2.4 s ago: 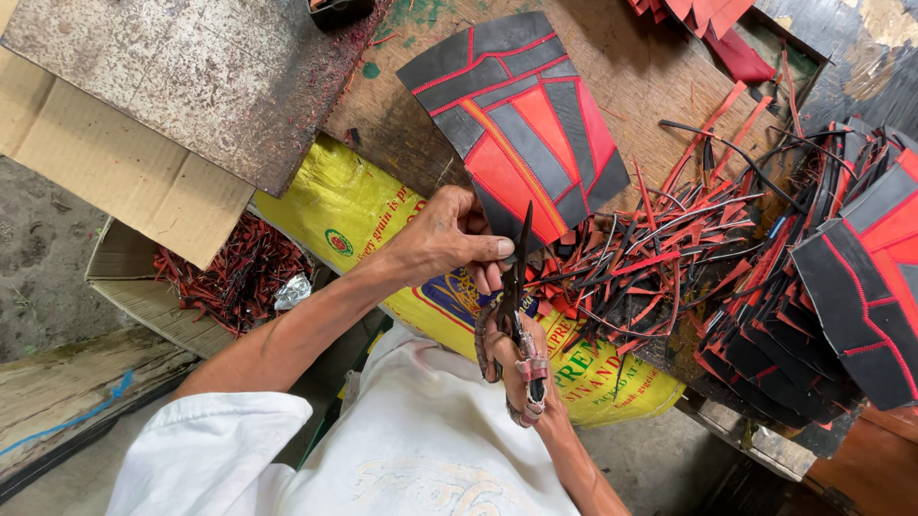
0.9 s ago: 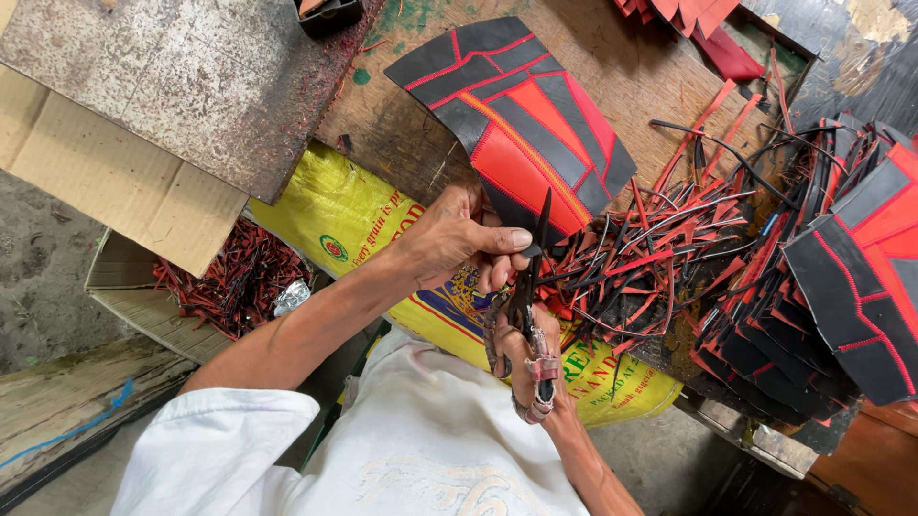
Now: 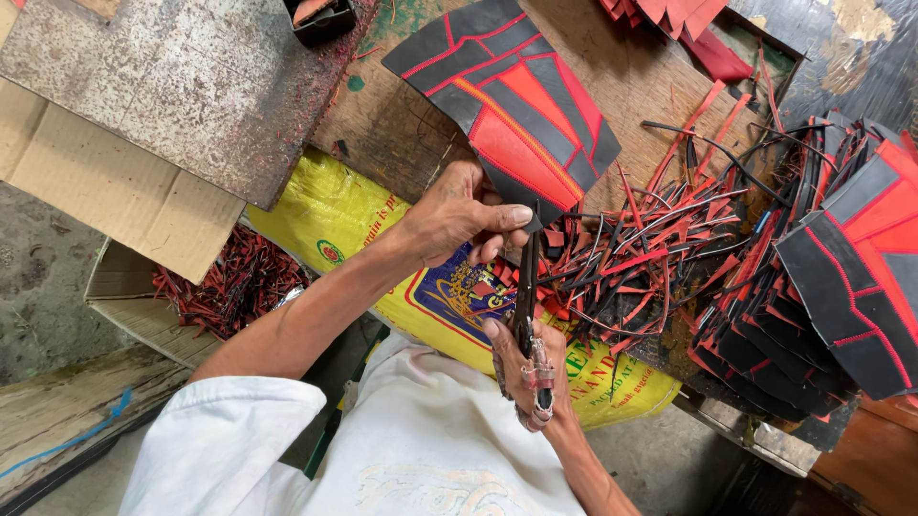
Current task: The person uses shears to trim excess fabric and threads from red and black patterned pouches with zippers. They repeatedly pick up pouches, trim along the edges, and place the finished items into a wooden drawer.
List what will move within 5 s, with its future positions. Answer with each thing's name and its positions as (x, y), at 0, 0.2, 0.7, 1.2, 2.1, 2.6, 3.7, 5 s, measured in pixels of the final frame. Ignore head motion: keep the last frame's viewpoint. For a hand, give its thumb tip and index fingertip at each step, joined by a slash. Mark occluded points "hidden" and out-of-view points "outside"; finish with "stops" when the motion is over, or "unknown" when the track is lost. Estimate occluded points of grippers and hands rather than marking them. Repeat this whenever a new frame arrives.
large shears with cloth-wrapped handles: (526, 315) (523, 312) (603, 284) (576, 291) (617, 232) (683, 196) (564, 292) (581, 281)
red and black patchwork pouch with orange zipper: (509, 107) (512, 106) (491, 116) (442, 90) (521, 132) (539, 142) (503, 146) (506, 171)
left hand: (525, 212)/(526, 213) (526, 207)/(527, 212) (476, 186)/(480, 186) (416, 168)/(410, 140) (536, 200)/(538, 186) (471, 247)/(467, 249) (494, 221)/(500, 182) (496, 241)/(499, 205)
right hand: (489, 323)/(507, 356) (487, 324)/(496, 355) (575, 286)/(546, 302) (539, 302)/(535, 321) (570, 242)/(559, 257) (611, 229)/(621, 248) (535, 308)/(533, 300) (552, 267)/(536, 272)

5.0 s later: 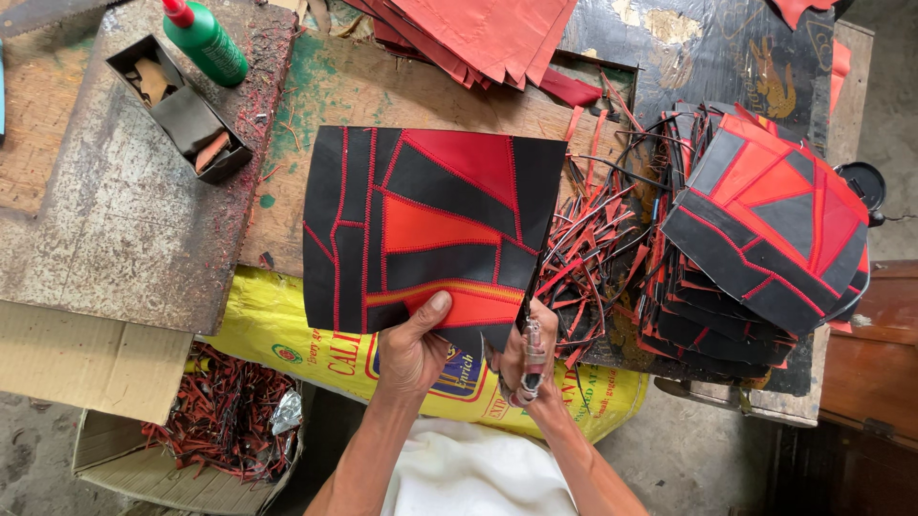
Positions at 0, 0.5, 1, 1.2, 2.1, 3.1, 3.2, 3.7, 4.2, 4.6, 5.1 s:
large shears with cloth-wrapped handles: (528, 308) (601, 258) (561, 256) (536, 263) (519, 321) (515, 307) (517, 306) (529, 301) (531, 304) (533, 309) (538, 312)
red and black patchwork pouch with orange zipper: (430, 232) (443, 224) (439, 230) (438, 234) (442, 144) (436, 147) (437, 147) (441, 148) (447, 151) (451, 152) (458, 149)
left hand: (440, 296)/(435, 263) (422, 287)/(420, 249) (301, 287)/(352, 294) (415, 290)/(411, 259) (484, 216)/(485, 192) (483, 211)/(479, 176) (485, 213)/(478, 179) (496, 223)/(487, 186) (497, 224)/(485, 181) stops
right hand: (497, 304)/(487, 312) (596, 274)/(565, 306) (511, 282)/(517, 292) (498, 289)/(504, 296) (488, 351)/(498, 355) (480, 328)/(501, 337) (484, 321)/(500, 335) (502, 321)/(504, 327) (513, 337)/(515, 339) (519, 343)/(519, 345) (525, 347)/(523, 349)

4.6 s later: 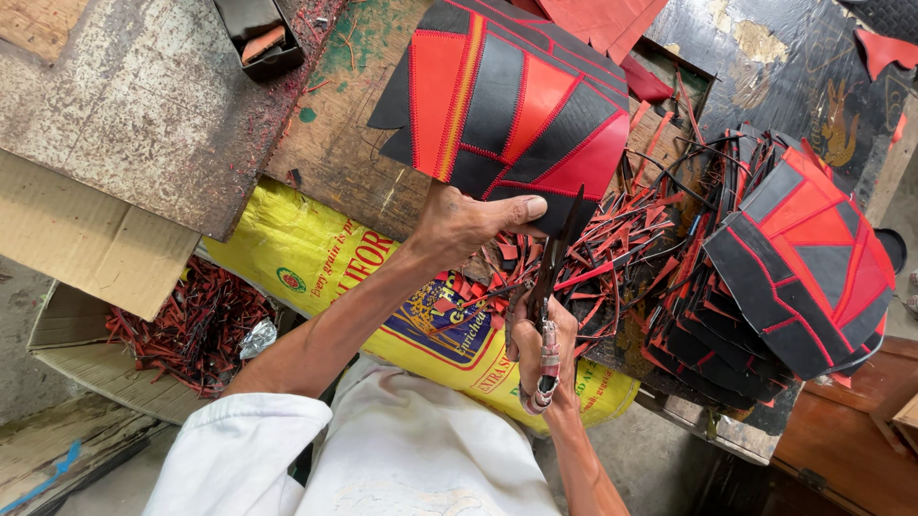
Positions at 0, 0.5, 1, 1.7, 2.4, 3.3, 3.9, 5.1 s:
large shears with cloth-wrapped handles: (542, 294) (545, 298) (546, 299) (547, 304) (540, 317) (516, 339) (510, 324) (521, 361)
red and black patchwork pouch with orange zipper: (509, 112) (516, 111) (520, 113) (530, 118) (518, 115) (471, 145) (471, 145) (521, 140)
left hand: (540, 203)/(536, 160) (538, 206)/(535, 155) (540, 210)/(545, 159) (542, 221)/(546, 163) (537, 205)/(531, 154) (493, 266)/(491, 253) (543, 426)/(480, 303) (470, 211)/(474, 159)
right hand: (521, 323)/(519, 326) (525, 328)/(523, 330) (525, 330)/(523, 332) (526, 336)/(526, 336) (519, 352)/(518, 357) (493, 351)/(498, 390) (496, 354)/(497, 370) (498, 408)/(502, 419)

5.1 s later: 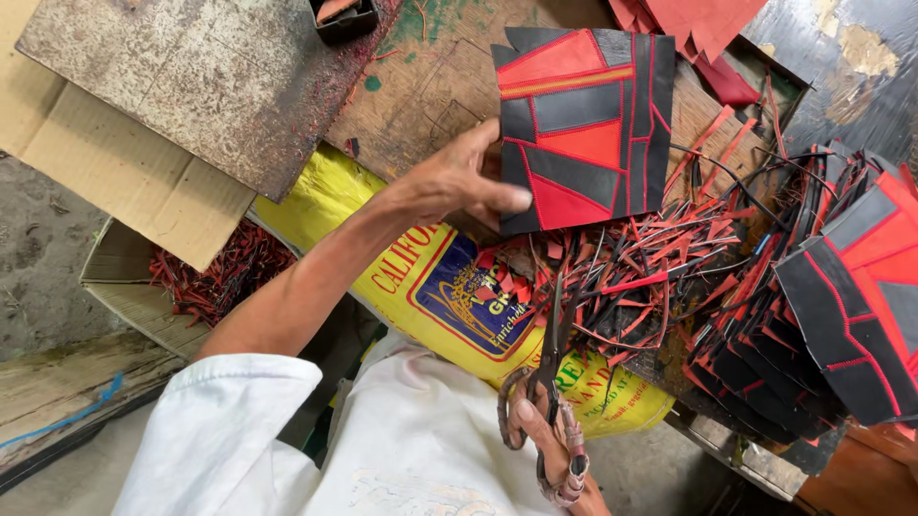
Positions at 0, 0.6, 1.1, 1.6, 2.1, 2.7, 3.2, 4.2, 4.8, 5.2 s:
large shears with cloth-wrapped handles: (551, 358) (507, 324) (508, 299) (509, 300) (512, 302) (518, 299) (517, 309) (519, 314) (521, 324) (529, 320)
red and black patchwork pouch with orange zipper: (585, 132) (571, 113) (573, 137) (572, 138) (571, 140) (559, 138) (560, 152) (548, 151) (552, 162) (539, 148)
left hand: (521, 200)/(530, 146) (497, 186)/(513, 143) (509, 218)/(519, 184) (507, 217)/(516, 184) (506, 225)/(512, 196) (513, 230)/(510, 224) (512, 243)/(512, 233) (511, 247)/(522, 231) (517, 255)/(526, 240) (527, 249)/(534, 226)
right hand: (522, 403)/(523, 414) (483, 346)/(487, 354) (476, 319)/(484, 330) (478, 318)/(488, 335) (490, 339)/(489, 340) (493, 326)/(496, 330) (498, 332)/(496, 339) (502, 346)/(503, 347) (504, 354)/(503, 357) (511, 349)/(511, 350)

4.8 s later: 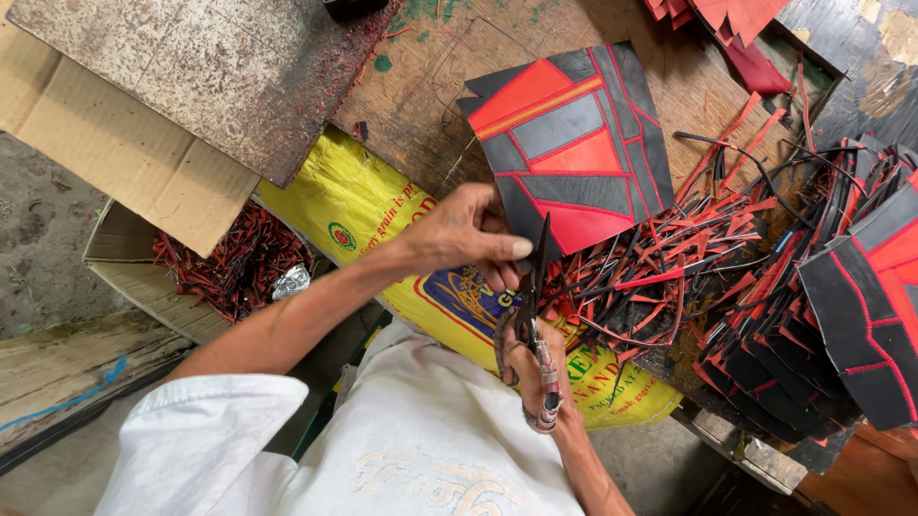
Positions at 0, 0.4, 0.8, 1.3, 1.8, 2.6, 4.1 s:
large shears with cloth-wrapped handles: (528, 315) (536, 312) (529, 315) (535, 310) (530, 314) (535, 316) (548, 309)
red and black patchwork pouch with orange zipper: (567, 151) (554, 136) (551, 140) (544, 135) (547, 138) (556, 114) (576, 106)
left hand: (527, 246)/(537, 231) (538, 240)/(545, 217) (534, 246)/(533, 236) (531, 244)/(533, 231) (533, 250)/(533, 236) (542, 221)/(542, 202) (510, 191)/(517, 176)
right hand: (510, 345)/(509, 348) (518, 340)/(517, 342) (510, 341)/(508, 347) (515, 336)/(514, 338) (510, 336)/(508, 346) (513, 346)/(514, 354) (513, 328)/(527, 363)

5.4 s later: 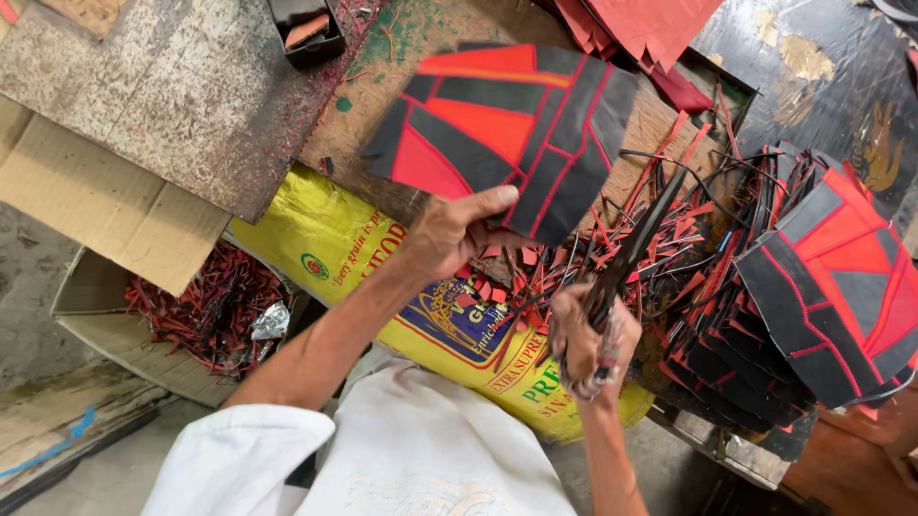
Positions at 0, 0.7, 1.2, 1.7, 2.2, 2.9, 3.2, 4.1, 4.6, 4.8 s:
large shears with cloth-wrapped handles: (605, 291) (540, 350) (533, 350) (536, 338) (603, 337) (586, 334) (576, 339) (559, 354) (556, 333) (512, 299)
red and black patchwork pouch with orange zipper: (502, 139) (486, 141) (485, 142) (485, 145) outside (597, 50) outside (643, 43) stops
red and black patchwork pouch with red lining: (836, 284) (836, 284) (836, 284) (836, 284) (836, 284) (836, 284) (836, 284) (668, 221) (574, 185) (530, 157)
left hand: (503, 193)/(524, 182) (499, 205)/(507, 186) (481, 204)/(496, 199) (486, 199)/(498, 191) (512, 38)/outside (504, 37)/(495, 19) outside unknown
right hand: (567, 296)/(562, 309) (526, 373)/(507, 374) (518, 372)/(502, 375) (519, 358)/(507, 372) (568, 339)/(561, 357) (553, 340)/(548, 363) (541, 341)/(532, 360) (533, 350)/(528, 373) (516, 340)/(516, 366) (480, 311)/(484, 342)

